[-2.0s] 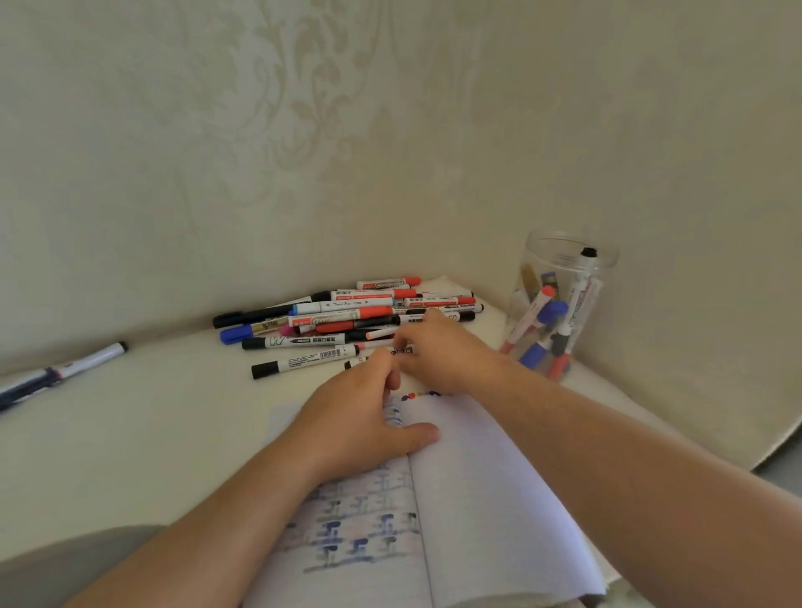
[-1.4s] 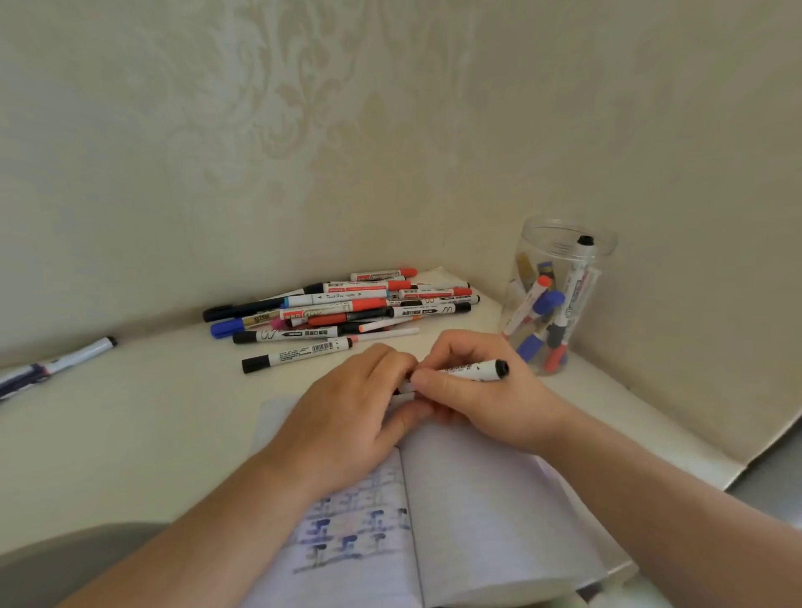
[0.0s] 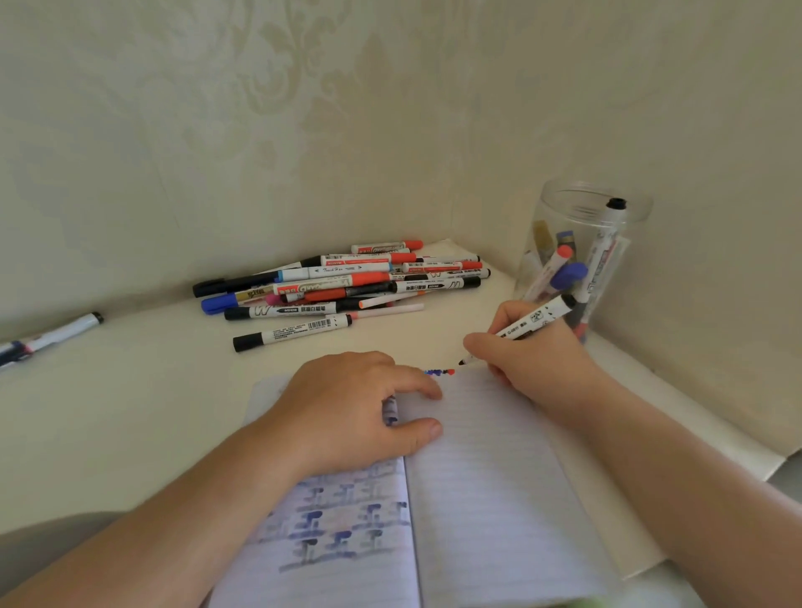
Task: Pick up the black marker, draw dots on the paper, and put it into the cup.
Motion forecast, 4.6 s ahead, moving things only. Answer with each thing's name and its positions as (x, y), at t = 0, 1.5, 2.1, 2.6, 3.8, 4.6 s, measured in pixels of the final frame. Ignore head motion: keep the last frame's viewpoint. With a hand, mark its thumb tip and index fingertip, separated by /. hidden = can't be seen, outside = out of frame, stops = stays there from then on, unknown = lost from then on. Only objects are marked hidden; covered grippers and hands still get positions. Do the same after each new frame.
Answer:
black marker with white barrel: (521, 328) (519, 332) (517, 333) (531, 325) (439, 353) (563, 233)
left hand: (441, 420)/(445, 381) (452, 405)/(463, 371) (452, 405)/(463, 371) (381, 340)/(390, 324) (380, 327)/(384, 354) (445, 404)/(402, 346)
right hand: (464, 341)/(494, 347) (476, 348)/(492, 350) (474, 351)/(490, 353) (477, 331)/(484, 327) (446, 357)/(441, 346) (591, 170)/(592, 198)

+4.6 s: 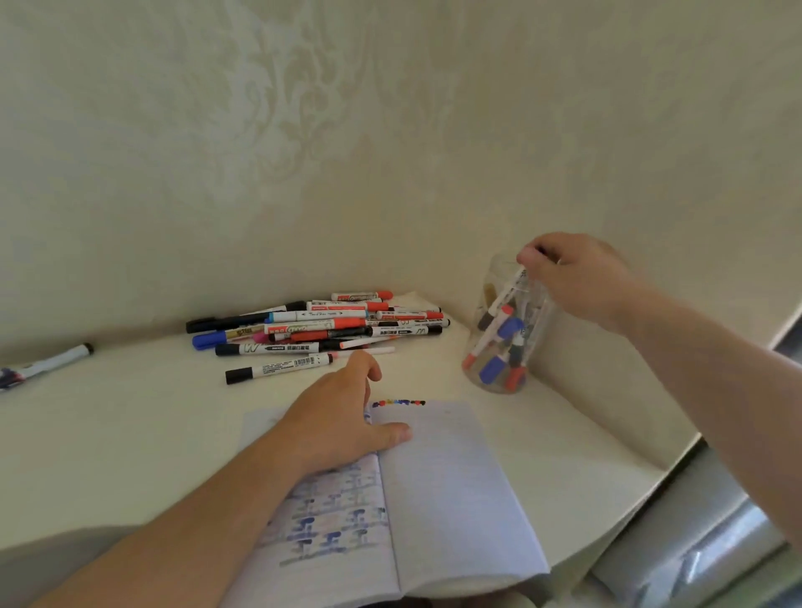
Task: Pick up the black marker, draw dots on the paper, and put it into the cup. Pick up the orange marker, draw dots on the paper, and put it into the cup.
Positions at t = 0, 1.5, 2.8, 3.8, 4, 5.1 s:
thin orange marker: (365, 342) (425, 346) (474, 369) (472, 373) (475, 373) (445, 367)
left hand: (415, 429)/(380, 380) (400, 383)/(385, 354) (413, 430)/(416, 422) (410, 427)/(429, 405) (410, 425)/(429, 405) (377, 384)/(376, 371)
right hand: (524, 252)/(525, 270) (444, 317)/(445, 329) (439, 384)/(451, 381) (441, 388)/(455, 389) (441, 385)/(457, 386) (468, 363)/(444, 363)

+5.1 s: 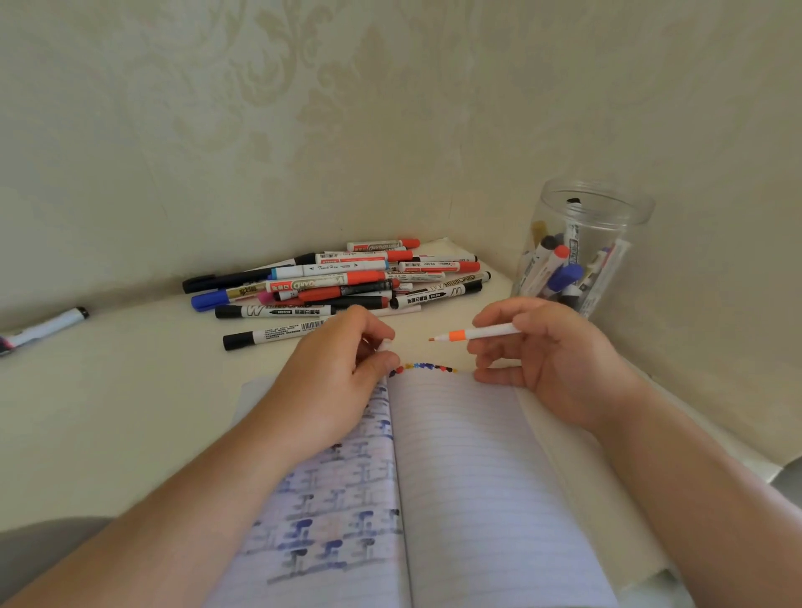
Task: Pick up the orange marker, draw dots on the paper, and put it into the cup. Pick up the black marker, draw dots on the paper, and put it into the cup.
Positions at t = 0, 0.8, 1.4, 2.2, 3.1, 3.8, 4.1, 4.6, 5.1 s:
thin orange marker: (479, 332) (459, 348) (442, 356) (589, 263) hidden hidden hidden hidden hidden
black marker with squiggle print: hidden hidden hidden hidden (404, 293) (468, 359) (467, 361) (524, 334) (535, 336)
left hand: (394, 351)/(392, 336) (403, 364)/(400, 348) (407, 372)/(383, 326) (439, 405)/(404, 353) (432, 402)/(399, 349) (432, 367)/(436, 347) (430, 372)/(425, 368) (443, 400)/(410, 338) (443, 410)/(451, 393)
right hand: (510, 326)/(477, 326) (458, 353)/(456, 345) (445, 352)/(457, 357) (607, 185)/(604, 220) (421, 293)/(413, 279) (430, 336)/(449, 352) (431, 342)/(448, 362) (501, 300)/(494, 317) (480, 351)/(501, 354)

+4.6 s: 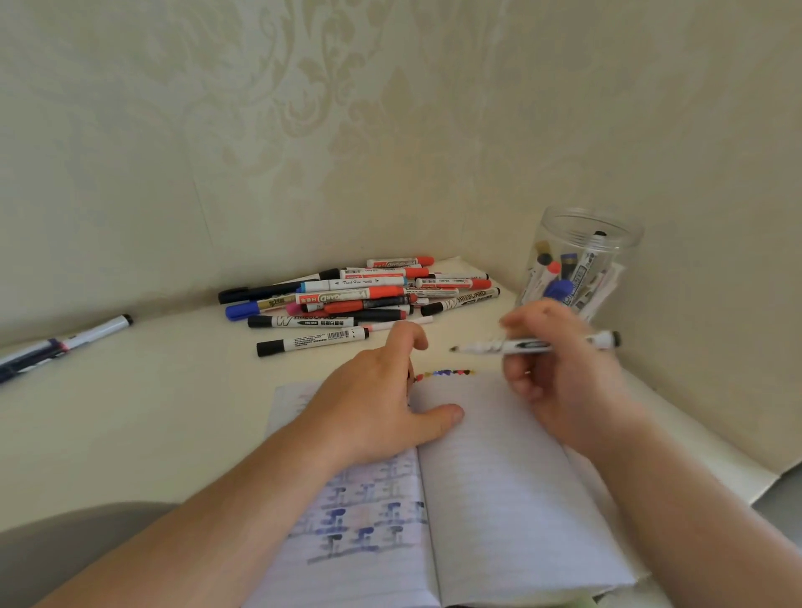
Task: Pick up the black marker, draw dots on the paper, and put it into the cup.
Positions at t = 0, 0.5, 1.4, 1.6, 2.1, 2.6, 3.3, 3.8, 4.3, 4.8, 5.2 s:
black marker with squiggle print: (536, 345) (546, 348) (541, 344) (543, 343) (542, 343) (567, 332) (483, 343) (464, 348) (454, 344) (649, 163) (571, 285)
left hand: (462, 405)/(431, 348) (462, 413)/(468, 399) (461, 405)/(490, 377) (459, 407)/(490, 375) (460, 407)/(490, 377) (405, 365)/(411, 361) (406, 367)/(404, 335) (400, 372)/(400, 340) (397, 372)/(409, 351) (446, 412)/(416, 346) (457, 419)/(425, 356)
right hand: (516, 314)/(510, 330) (494, 361)/(514, 364) (495, 362)/(524, 365) (498, 360)/(524, 361) (494, 358)/(522, 361) (527, 321)/(528, 322) (479, 335)/(490, 345) (467, 346)/(471, 343) (452, 333)/(456, 338) (668, 147)/(718, 114) (554, 225)/(554, 245)

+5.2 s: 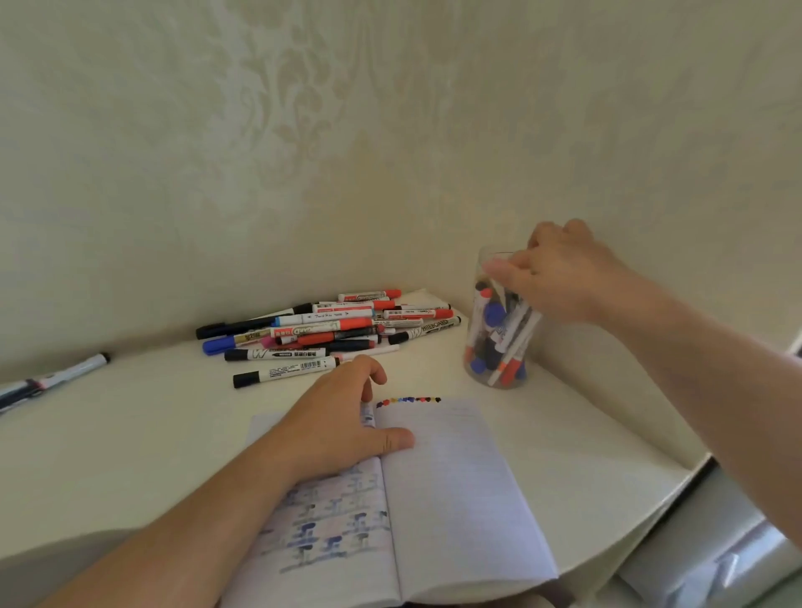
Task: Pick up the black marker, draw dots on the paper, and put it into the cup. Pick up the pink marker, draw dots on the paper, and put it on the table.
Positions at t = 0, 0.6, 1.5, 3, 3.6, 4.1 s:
clear plastic cup: (504, 321) (512, 338) (539, 335) (520, 299) stops
thin pink marker: (370, 352) (370, 352) (370, 352) (372, 351) (392, 324) (409, 372)
left hand: (416, 436)/(389, 381) (417, 434)/(390, 381) (414, 437)/(388, 382) (415, 433)/(388, 382) (399, 406)/(370, 353) (387, 387)/(391, 382)
right hand: (493, 264)/(496, 280) (484, 298)/(487, 266) (538, 336)/(555, 303) (409, 339)/(413, 351) (429, 324)/(433, 327) (438, 362)/(444, 363)

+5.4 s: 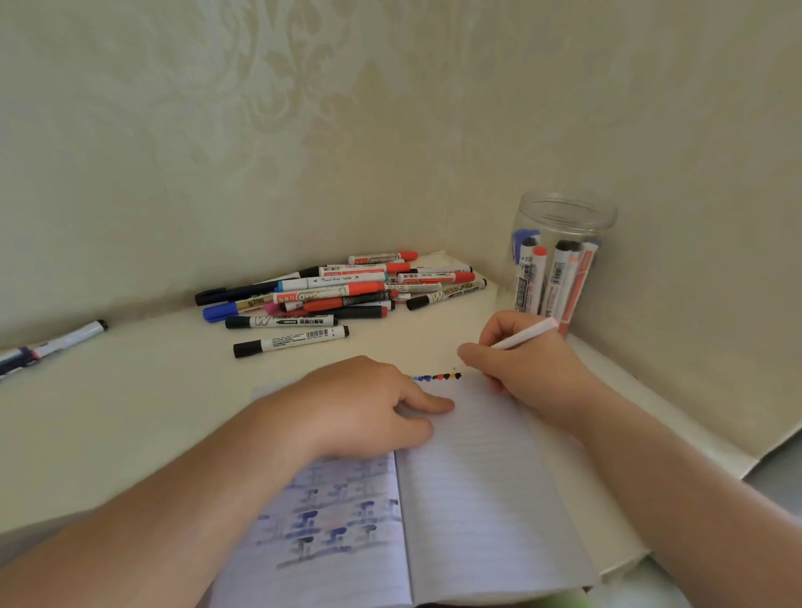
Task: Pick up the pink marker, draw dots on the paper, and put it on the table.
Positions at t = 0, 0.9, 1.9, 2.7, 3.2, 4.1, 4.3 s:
thin pink marker: (514, 341) (508, 334) (512, 335) (484, 334) (472, 339) (454, 347) (451, 348)
left hand: (439, 416)/(465, 392) (452, 397)/(482, 366) (454, 397)/(481, 366) (394, 355)/(403, 352) (404, 367)/(398, 355) (414, 354)/(415, 359) (406, 357)/(409, 362)
right hand: (461, 353)/(483, 358) (478, 353)/(495, 354) (479, 354)/(497, 354) (486, 335)/(488, 332) (469, 338)/(491, 343) (463, 348)/(458, 341) (458, 350)/(456, 345)

